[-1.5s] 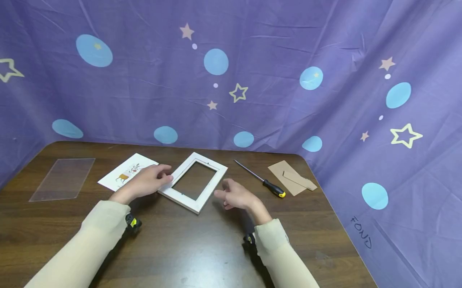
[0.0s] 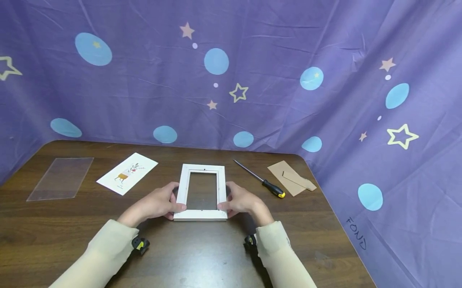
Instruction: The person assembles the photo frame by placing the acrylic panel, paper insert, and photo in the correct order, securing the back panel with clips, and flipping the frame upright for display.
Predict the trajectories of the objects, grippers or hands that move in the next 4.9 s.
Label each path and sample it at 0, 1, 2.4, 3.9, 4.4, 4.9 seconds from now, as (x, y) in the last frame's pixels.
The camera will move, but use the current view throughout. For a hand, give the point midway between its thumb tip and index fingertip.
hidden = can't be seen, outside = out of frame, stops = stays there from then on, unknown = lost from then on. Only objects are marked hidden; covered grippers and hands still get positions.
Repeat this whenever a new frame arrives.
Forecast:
clear acrylic panel: (61, 178) (61, 178) (61, 178) hidden hidden (88, 158)
left hand: (177, 196) (180, 202) (67, 155) unknown

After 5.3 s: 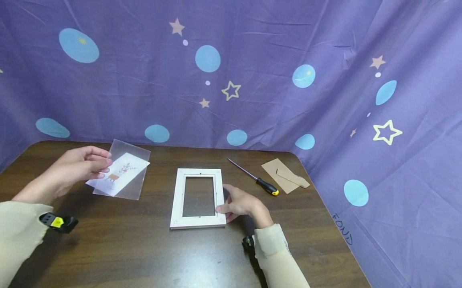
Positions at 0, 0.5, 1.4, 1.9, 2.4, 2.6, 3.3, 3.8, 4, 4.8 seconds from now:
clear acrylic panel: (122, 170) (164, 179) (196, 191) (197, 193) stops
left hand: (107, 159) (149, 171) (178, 181) (182, 185) (182, 183) (183, 181) (188, 190) stops

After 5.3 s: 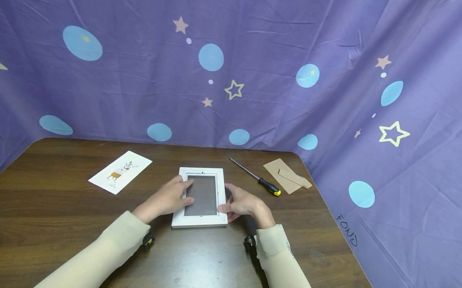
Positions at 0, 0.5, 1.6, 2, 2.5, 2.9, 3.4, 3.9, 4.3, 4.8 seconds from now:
left hand: (188, 189) (185, 187) (175, 191) (175, 194) (174, 194) (174, 194) (174, 193) (174, 194) (174, 194) (169, 188)
right hand: (215, 197) (215, 197) (215, 197) (214, 197) (226, 184) (266, 165) (284, 166) (281, 166) (276, 165) (242, 164)

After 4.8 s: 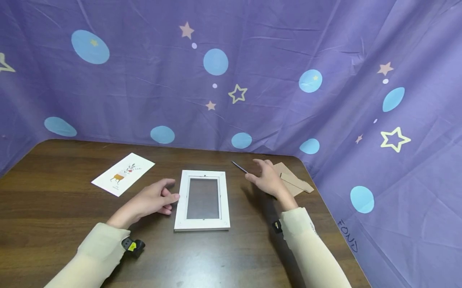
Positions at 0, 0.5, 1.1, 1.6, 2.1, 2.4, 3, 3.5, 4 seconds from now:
deer picture card: (123, 174) (123, 174) (123, 174) (124, 174) (127, 175) (128, 176) (135, 170) (134, 159) (126, 167)
left hand: (172, 190) (166, 180) (138, 169) (124, 173) (125, 177) (128, 176) (129, 174) (125, 162) (114, 156)
right hand: (245, 167) (222, 188) (219, 196) stops

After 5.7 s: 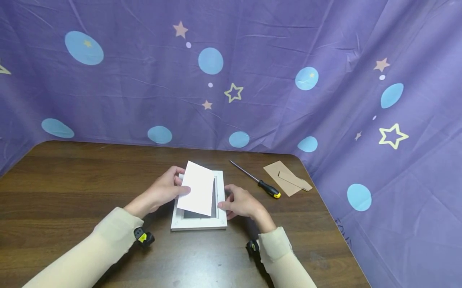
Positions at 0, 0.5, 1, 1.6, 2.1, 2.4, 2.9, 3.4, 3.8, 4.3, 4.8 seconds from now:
deer picture card: (196, 189) (197, 194) (197, 198) stops
left hand: (182, 181) (182, 181) (187, 188) (188, 190) (189, 190) (189, 190) (188, 186) (174, 186) (172, 192) stops

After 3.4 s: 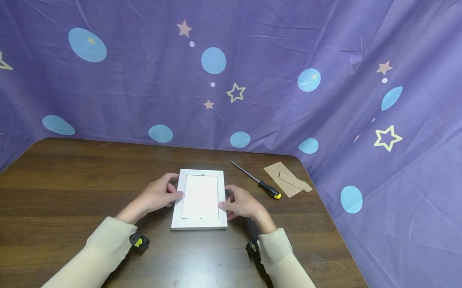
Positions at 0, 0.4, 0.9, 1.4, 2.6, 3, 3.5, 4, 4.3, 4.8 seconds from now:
brown back panel with stand: (286, 179) (286, 179) (286, 179) (286, 179) (285, 180) (286, 182) (289, 183) (292, 177) (285, 163) (252, 161)
left hand: (175, 185) (172, 192) stops

